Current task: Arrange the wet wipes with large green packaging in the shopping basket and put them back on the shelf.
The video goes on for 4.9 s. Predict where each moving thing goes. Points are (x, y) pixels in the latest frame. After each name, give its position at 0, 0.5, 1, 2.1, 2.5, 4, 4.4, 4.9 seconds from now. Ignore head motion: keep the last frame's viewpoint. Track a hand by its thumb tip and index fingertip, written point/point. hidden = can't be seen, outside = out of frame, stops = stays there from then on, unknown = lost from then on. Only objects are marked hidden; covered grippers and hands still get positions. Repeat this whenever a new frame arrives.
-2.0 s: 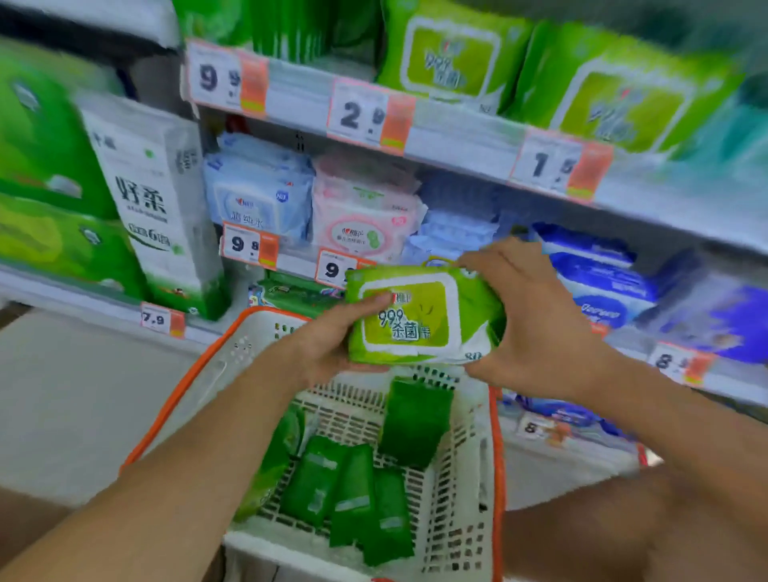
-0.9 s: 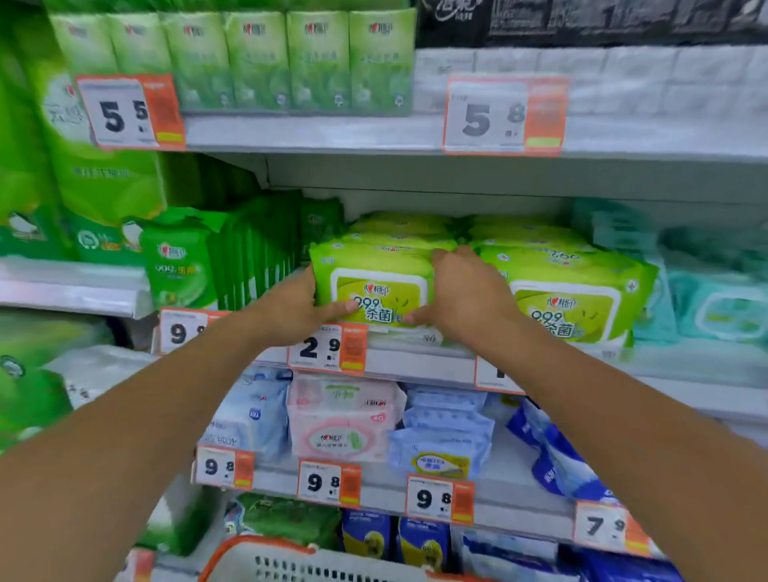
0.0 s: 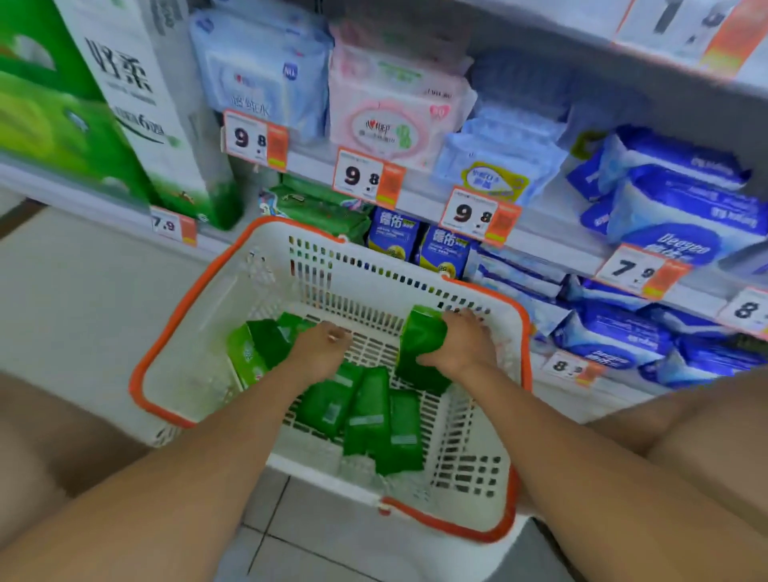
large lime-green wet wipes pack: (424, 348) (408, 416) (406, 337) hidden outside outside stops
large lime-green wet wipes pack: (256, 350) (256, 350) (256, 350) (256, 350) (256, 350) (256, 350) (241, 375) (282, 365)
left hand: (354, 337)/(347, 337) (373, 373)/(355, 383) (396, 333)/(390, 321) unknown
right hand: (413, 360)/(440, 324) (408, 380)/(402, 399) (421, 322)/(408, 326) unknown

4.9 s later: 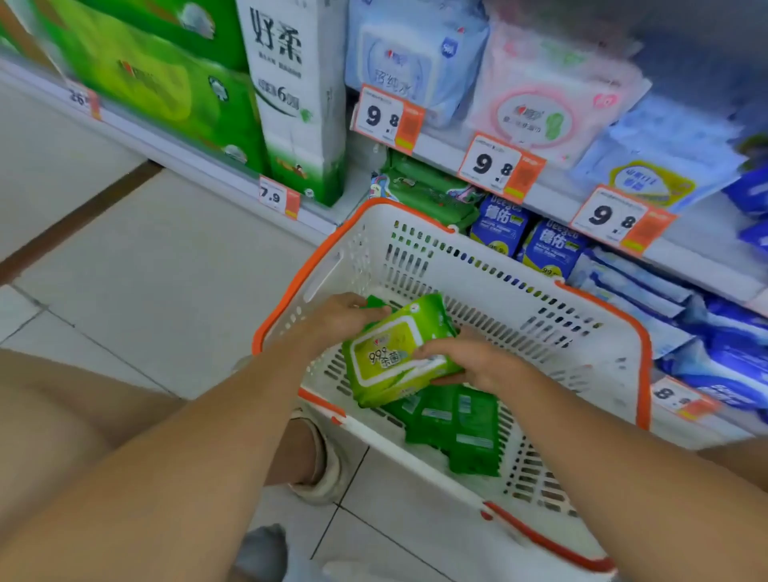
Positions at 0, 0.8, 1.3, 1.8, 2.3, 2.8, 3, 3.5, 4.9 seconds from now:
large lime-green wet wipes pack: (398, 349) hidden hidden outside hidden hidden hidden hidden hidden
bunch of small dark green wipes packs: (454, 422) (454, 422) (454, 422) (454, 422) (454, 422) (454, 422) (447, 412) (429, 403) (396, 346)
left hand: (393, 303)/(370, 303) outside unknown

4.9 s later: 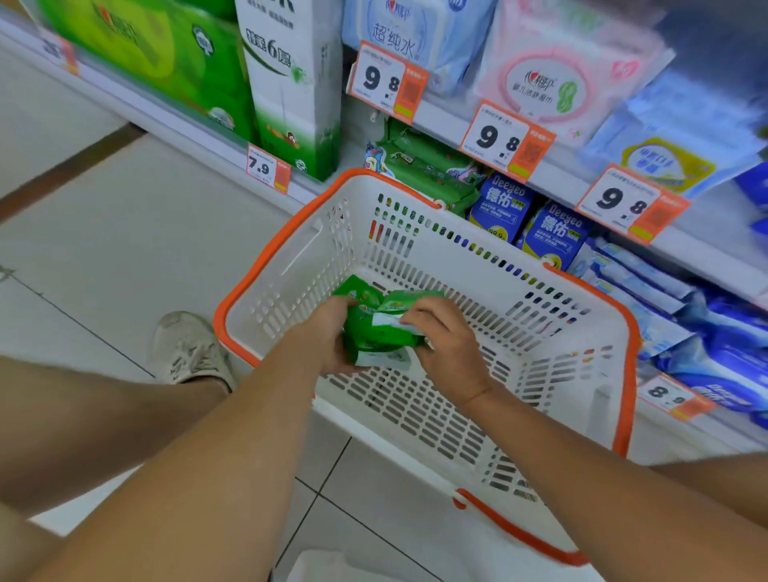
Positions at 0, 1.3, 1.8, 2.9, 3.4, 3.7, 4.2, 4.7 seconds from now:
bunch of small dark green wipes packs: (386, 329) (433, 308) (419, 290) (360, 255) (339, 220) (359, 186) outside outside
small dark green wipes pack: (356, 292) (356, 292) (356, 292) hidden (380, 316) (476, 223) hidden outside
left hand: (364, 306)/(379, 323) (404, 309)/(399, 268) (402, 272)/(374, 256) (377, 273)/(336, 218) (366, 240)/(314, 201) (391, 197)/(329, 175) outside outside
right hand: (419, 330)/(410, 311) (465, 286)/(450, 276) (453, 272)/(442, 265) (389, 318)/(396, 293) (382, 339)/(392, 323) (459, 256)/(459, 250) outside outside

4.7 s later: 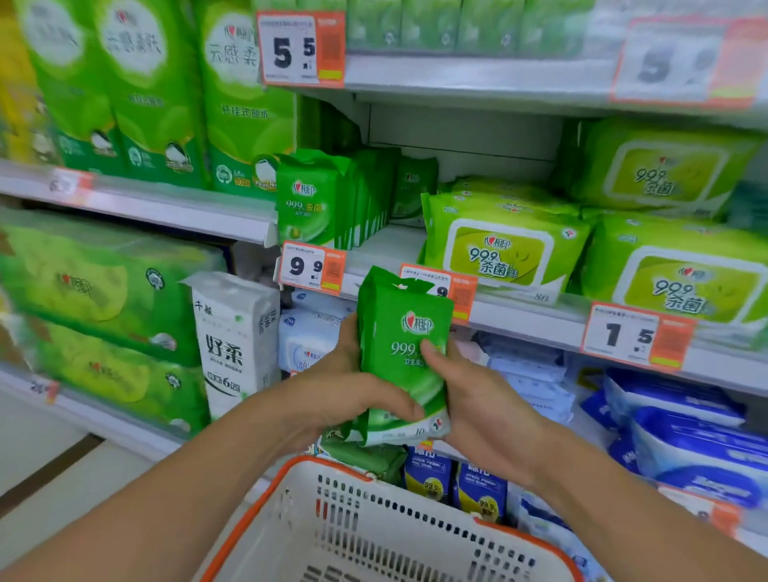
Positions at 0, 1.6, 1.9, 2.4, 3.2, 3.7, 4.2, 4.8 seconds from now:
bunch of small dark green wipes packs: (394, 353) (382, 168) (393, 180) (405, 192) (399, 193) stops
small dark green wipes pack: (407, 362) (364, 163) (377, 179) (397, 193) (392, 195) stops
left hand: (420, 421)/(399, 326) (352, 237)/(338, 215) (332, 243)/(318, 148) (330, 244)/(327, 163) (327, 241)/(326, 159) (328, 237)/(324, 163) stops
right hand: (411, 345)/(389, 326) (362, 142)/(373, 149) (383, 171)/(384, 165) (390, 213)/(420, 194) (400, 194)/(423, 174) (390, 191)/(426, 163) (415, 177)/(422, 181) (403, 184)/(411, 181)

